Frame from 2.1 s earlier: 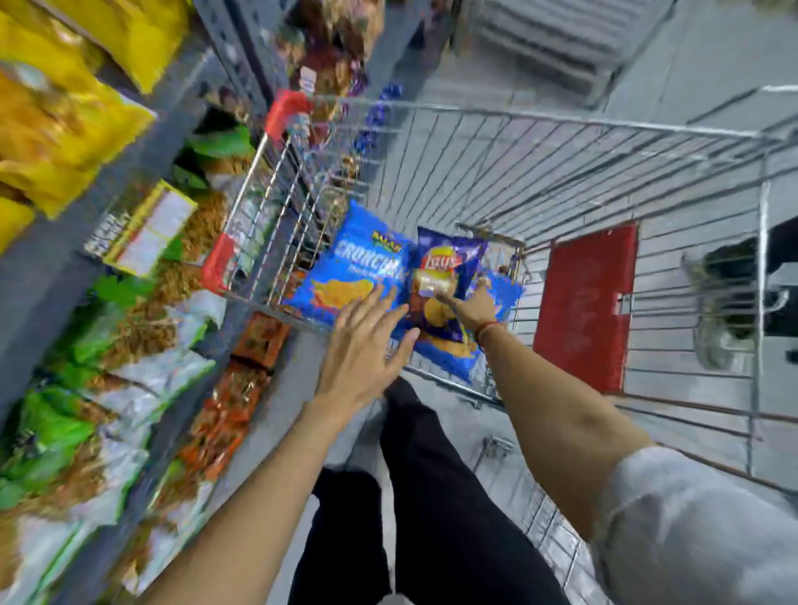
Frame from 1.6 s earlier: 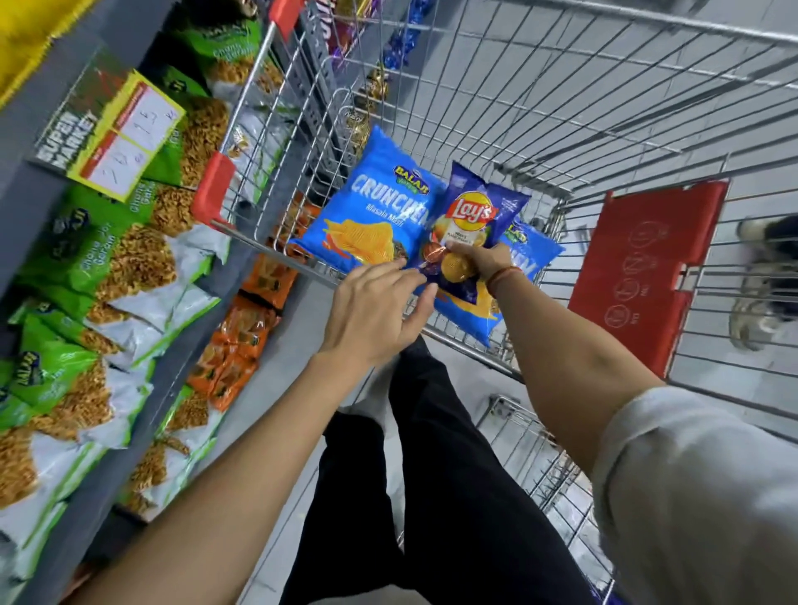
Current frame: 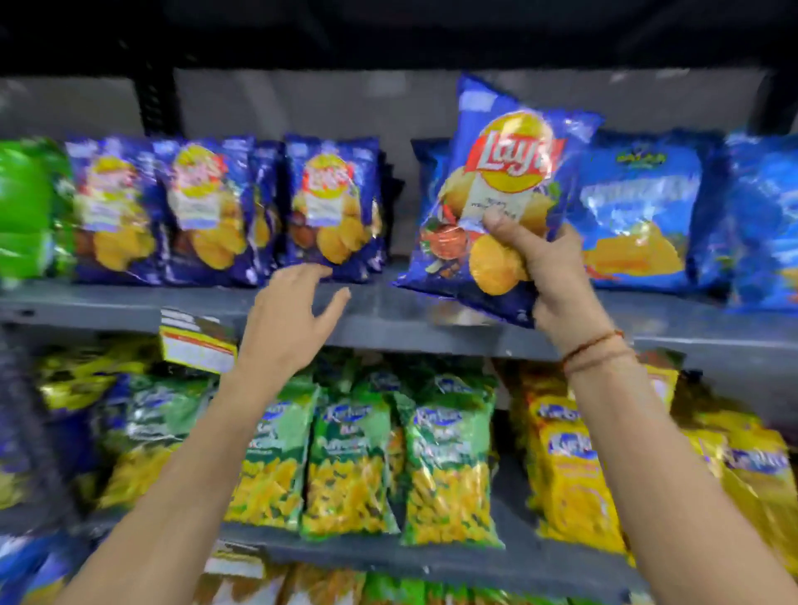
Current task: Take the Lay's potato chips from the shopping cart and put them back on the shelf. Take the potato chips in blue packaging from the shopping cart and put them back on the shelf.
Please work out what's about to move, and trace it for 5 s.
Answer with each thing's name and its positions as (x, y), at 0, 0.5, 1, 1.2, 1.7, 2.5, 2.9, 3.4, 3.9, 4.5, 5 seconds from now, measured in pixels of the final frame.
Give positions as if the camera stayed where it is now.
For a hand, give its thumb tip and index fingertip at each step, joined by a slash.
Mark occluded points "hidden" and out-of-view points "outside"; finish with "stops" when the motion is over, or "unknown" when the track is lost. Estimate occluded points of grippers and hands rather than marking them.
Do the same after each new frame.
dark blue Lay's chips bag: (501, 203) (325, 211) (321, 216) (332, 224) hidden hidden hidden hidden hidden hidden hidden
blue Balaji Crunchem chips bag: outside outside outside outside outside outside outside outside outside (714, 192) (648, 217)
left hand: (347, 291)/(327, 278) (313, 308)/(291, 308) (322, 314)/(309, 301) (415, 376)/(408, 358) outside outside outside outside outside (726, 212)/(676, 204) (661, 235)/(579, 215)
right hand: (480, 226)/(490, 210) (312, 224)/(341, 211) (346, 230)/(384, 215) (476, 276)/(501, 260) outside outside outside outside outside (767, 183)/(777, 181) (704, 216)/(733, 215)

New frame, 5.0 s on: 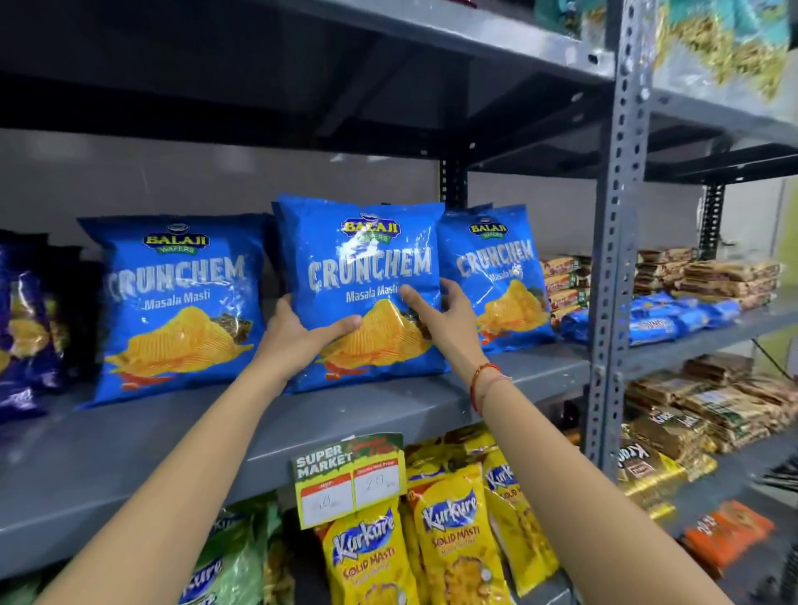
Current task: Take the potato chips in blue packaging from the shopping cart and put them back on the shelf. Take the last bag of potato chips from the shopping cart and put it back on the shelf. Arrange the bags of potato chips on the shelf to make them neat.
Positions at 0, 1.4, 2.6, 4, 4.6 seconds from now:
blue Balaji Crunchem chips bag: (365, 292) hidden hidden (382, 293) (382, 293)
blue Balaji Crunchem chips bag: hidden outside outside (133, 301) (155, 321)
left hand: (367, 314)/(305, 296) outside outside (124, 371)/(90, 332) (114, 384)/(32, 343)
right hand: (403, 288)/(430, 281) outside outside (149, 300)/(196, 281) (179, 313)/(262, 270)

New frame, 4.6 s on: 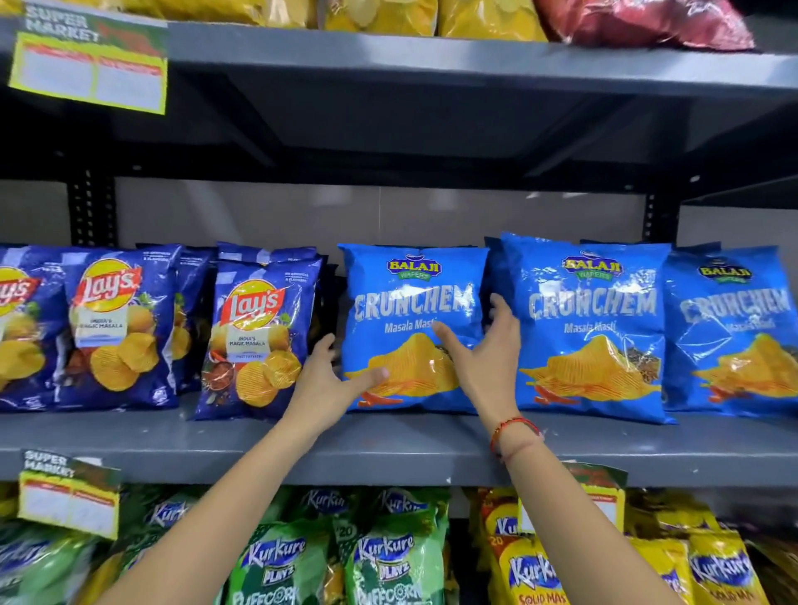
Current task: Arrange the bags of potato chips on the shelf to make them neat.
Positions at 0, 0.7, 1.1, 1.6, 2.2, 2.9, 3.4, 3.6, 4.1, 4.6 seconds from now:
dark blue Lay's chips bag: (256, 337) (263, 340) (248, 331) (245, 329) (230, 332) stops
blue Balaji Crunchem chips bag: (413, 327) (414, 331) (414, 331) (414, 331) (411, 329) (426, 322) stops
left hand: (389, 368)/(335, 330) (237, 417)/(203, 342) (216, 411)/(190, 342) (217, 376)/(163, 307) (351, 290)/(348, 314) (370, 302)/(381, 325) (371, 306)/(348, 308) (436, 299)/(405, 277) (581, 367)/(507, 319) (570, 381)/(524, 324)
right hand: (432, 323)/(488, 295) (256, 398)/(303, 316) (242, 391)/(291, 306) (271, 374)/(317, 307) (450, 312)/(476, 310) (475, 309)/(484, 315) (465, 322)/(507, 300) (530, 314)/(560, 284) (626, 393)/(669, 338) (636, 393)/(661, 323)

